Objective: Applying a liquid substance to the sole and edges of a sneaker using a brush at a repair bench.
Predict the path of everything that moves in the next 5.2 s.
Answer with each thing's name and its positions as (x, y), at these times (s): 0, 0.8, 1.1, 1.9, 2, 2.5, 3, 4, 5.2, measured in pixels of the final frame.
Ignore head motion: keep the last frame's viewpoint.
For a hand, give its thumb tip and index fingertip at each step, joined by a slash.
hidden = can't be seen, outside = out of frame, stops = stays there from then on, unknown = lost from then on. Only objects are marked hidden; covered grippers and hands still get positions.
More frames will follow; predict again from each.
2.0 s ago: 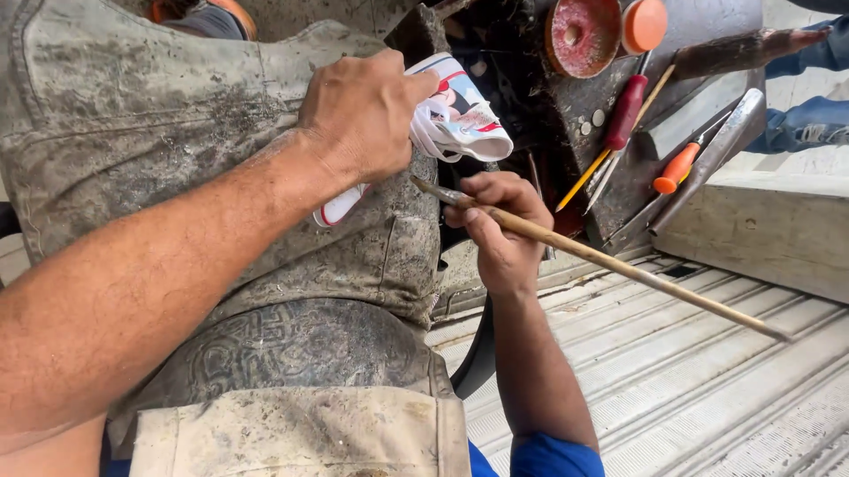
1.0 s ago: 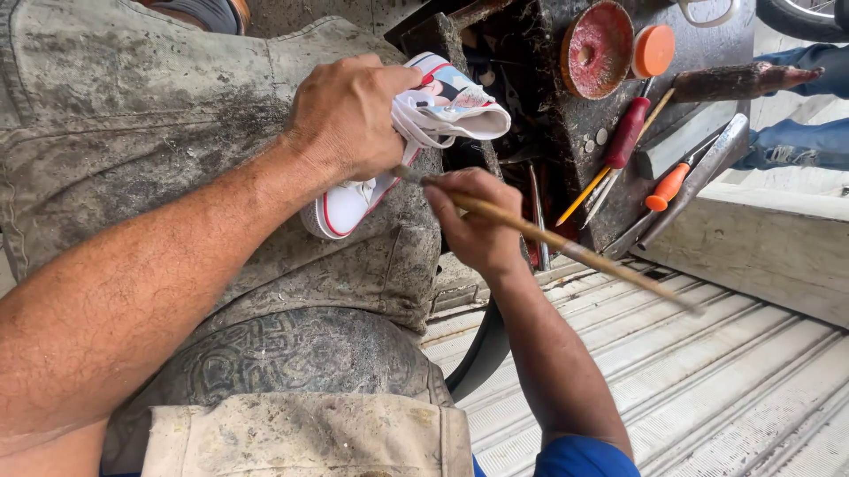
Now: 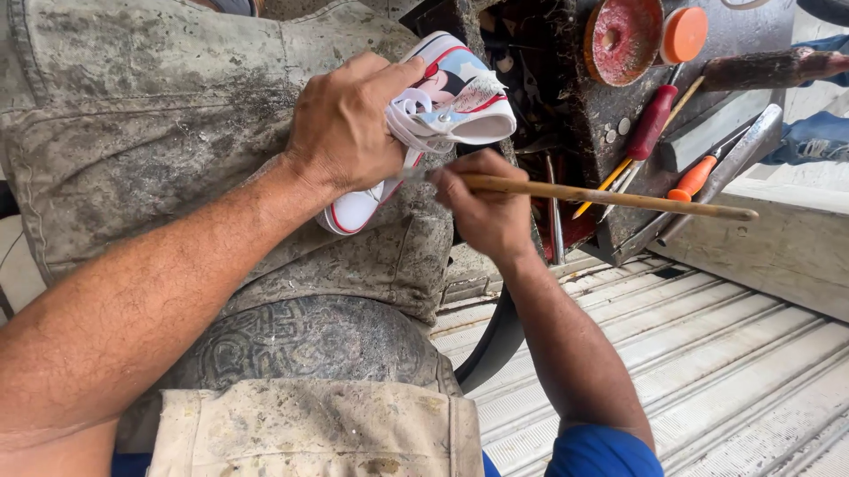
white Mickey Mouse high-top sneaker: (422, 126) (415, 126) (411, 133) (386, 132) (384, 132) (343, 43) (362, 99) (382, 134) (412, 156)
long wooden brush: (584, 195) (600, 182) (595, 164) (509, 236) (477, 234) (557, 177) (721, 404) (551, 393) (587, 275)
left hand: (422, 134)/(422, 62) (431, 139)/(413, 63) (423, 141)/(404, 73) (372, 103)/(382, 50) (372, 107)/(380, 51) (347, 51)/(369, 70) (365, 26)/(486, 96) (396, 127)/(423, 176) (429, 151)/(422, 102)
right hand: (429, 176)/(438, 179) (465, 158)/(475, 162) (428, 172)/(437, 178) (453, 138)/(452, 141) (442, 139)/(440, 145) (597, 199)/(599, 187) (675, 355)/(653, 296) (486, 281)/(484, 302) (433, 211)/(440, 210)

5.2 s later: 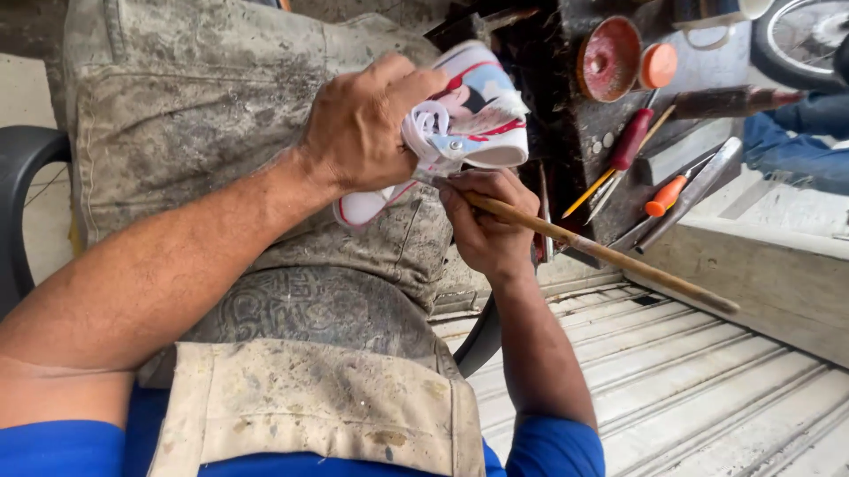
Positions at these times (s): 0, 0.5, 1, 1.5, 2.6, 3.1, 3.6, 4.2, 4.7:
white Mickey Mouse high-top sneaker: (438, 130) (444, 136) (506, 103) (405, 195) (410, 187) (421, 160) (366, 186) (370, 181) (406, 156)
long wooden brush: (578, 242) (585, 303) (614, 341) (786, 119) (743, 268) (661, 259) (683, 266) (662, 295) (656, 314)
left hand: (453, 126)/(450, 86) (441, 135)/(443, 66) (520, 98)/(514, 23) (398, 164)/(423, 129) (386, 163)/(371, 123) (420, 234)/(477, 228) (406, 222)/(357, 153) (371, 197)/(354, 132) (387, 179)/(397, 85)
right hand: (448, 184)/(455, 182) (458, 222)/(465, 219) (561, 243)/(563, 248) (669, 76)/(691, 73) (722, 193)/(715, 193) (633, 199)/(657, 200) (677, 204)/(660, 196) (585, 241)/(609, 246) (506, 237)/(532, 233)

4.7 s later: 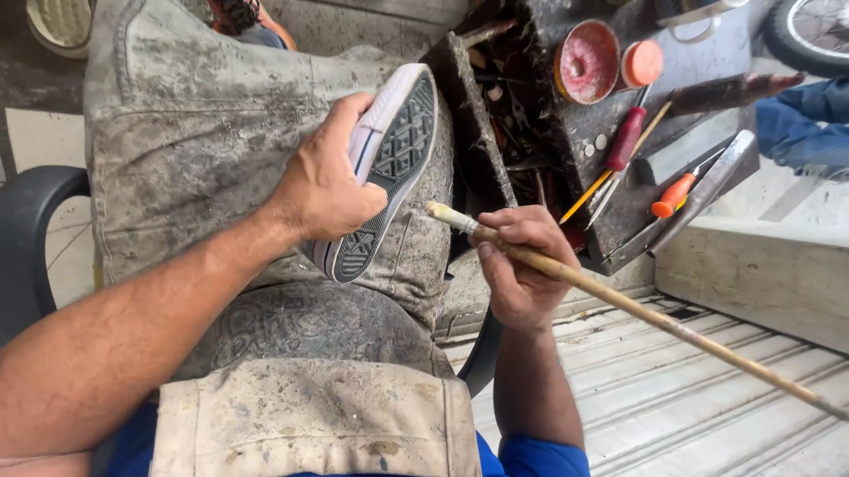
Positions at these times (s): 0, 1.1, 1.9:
white Mickey Mouse high-top sneaker: (385, 170) (453, 136) (415, 155)
long wooden brush: (637, 310) (640, 364) (562, 336)
left hand: (367, 193)/(373, 105) (417, 175)/(475, 71) (389, 172)/(432, 76)
right hand: (482, 241)/(508, 235) (479, 235)/(483, 241) (487, 209)/(484, 218)

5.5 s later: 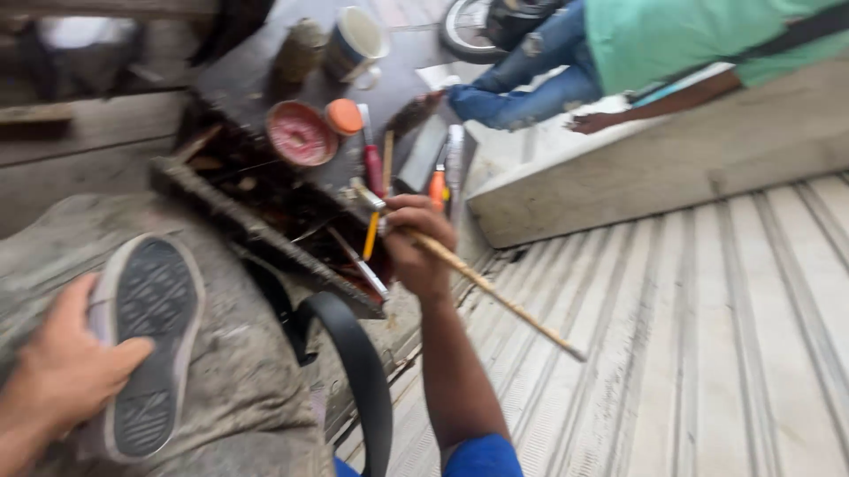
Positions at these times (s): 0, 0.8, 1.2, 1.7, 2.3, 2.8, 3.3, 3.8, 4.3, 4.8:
long wooden brush: (467, 272) (420, 121) (420, 187) (339, 314) (327, 324) (315, 328) (329, 310) (310, 333) (337, 356) (341, 411)
left hand: (138, 327)/(109, 282) (128, 361)/(94, 296) (126, 351)/(96, 286) (128, 350)/(104, 280) (127, 349)/(105, 276) (130, 351)/(108, 278) (128, 360)/(100, 281) (125, 363)/(94, 289) (116, 393)/(88, 314) (135, 369)/(95, 284)
right hand: (380, 230)/(378, 226) (334, 136)/(340, 127) (341, 185)/(351, 173) (216, 316)/(217, 314) (222, 299)/(219, 307) (210, 299)/(205, 306) (201, 372)/(204, 374) (197, 370)/(198, 373) (192, 395)/(195, 400) (219, 344)/(215, 362)

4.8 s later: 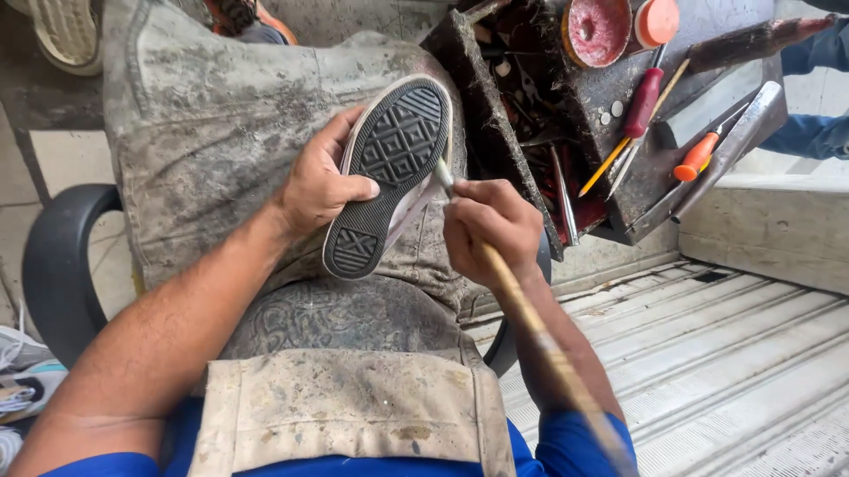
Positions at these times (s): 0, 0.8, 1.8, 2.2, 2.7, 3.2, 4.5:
white Mickey Mouse high-top sneaker: (389, 172) (370, 182) (334, 250) (324, 235) (338, 191) (357, 170) (367, 166)
long wooden brush: (531, 321) (559, 313) (750, 38) (791, 14) (741, 183) (632, 269) (555, 238)
left hand: (380, 190)/(384, 106) (357, 195)/(366, 138) (289, 259)/(331, 185) (333, 247)/(317, 176) (341, 211)/(348, 189) (364, 168)/(347, 146) (361, 175)/(363, 162)
right hand: (457, 203)/(451, 216) (421, 243)/(422, 256) (631, 28)/(635, 18) (661, 5)/(668, 12) (666, 147)/(676, 140) (516, 226)/(536, 219) (431, 186)/(437, 190)

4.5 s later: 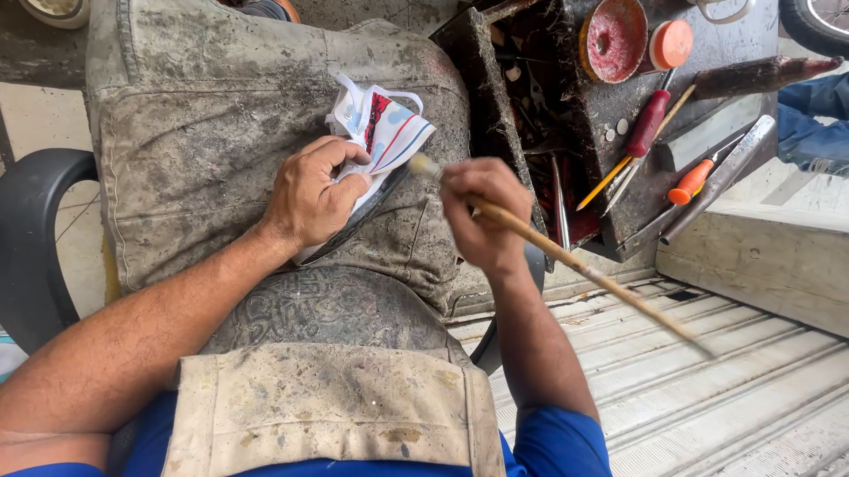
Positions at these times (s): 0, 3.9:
long wooden brush: (560, 256) (531, 224)
left hand: (365, 174)/(367, 160) (467, 203)/(508, 128)
right hand: (437, 193)/(444, 198) (444, 217)/(452, 180)

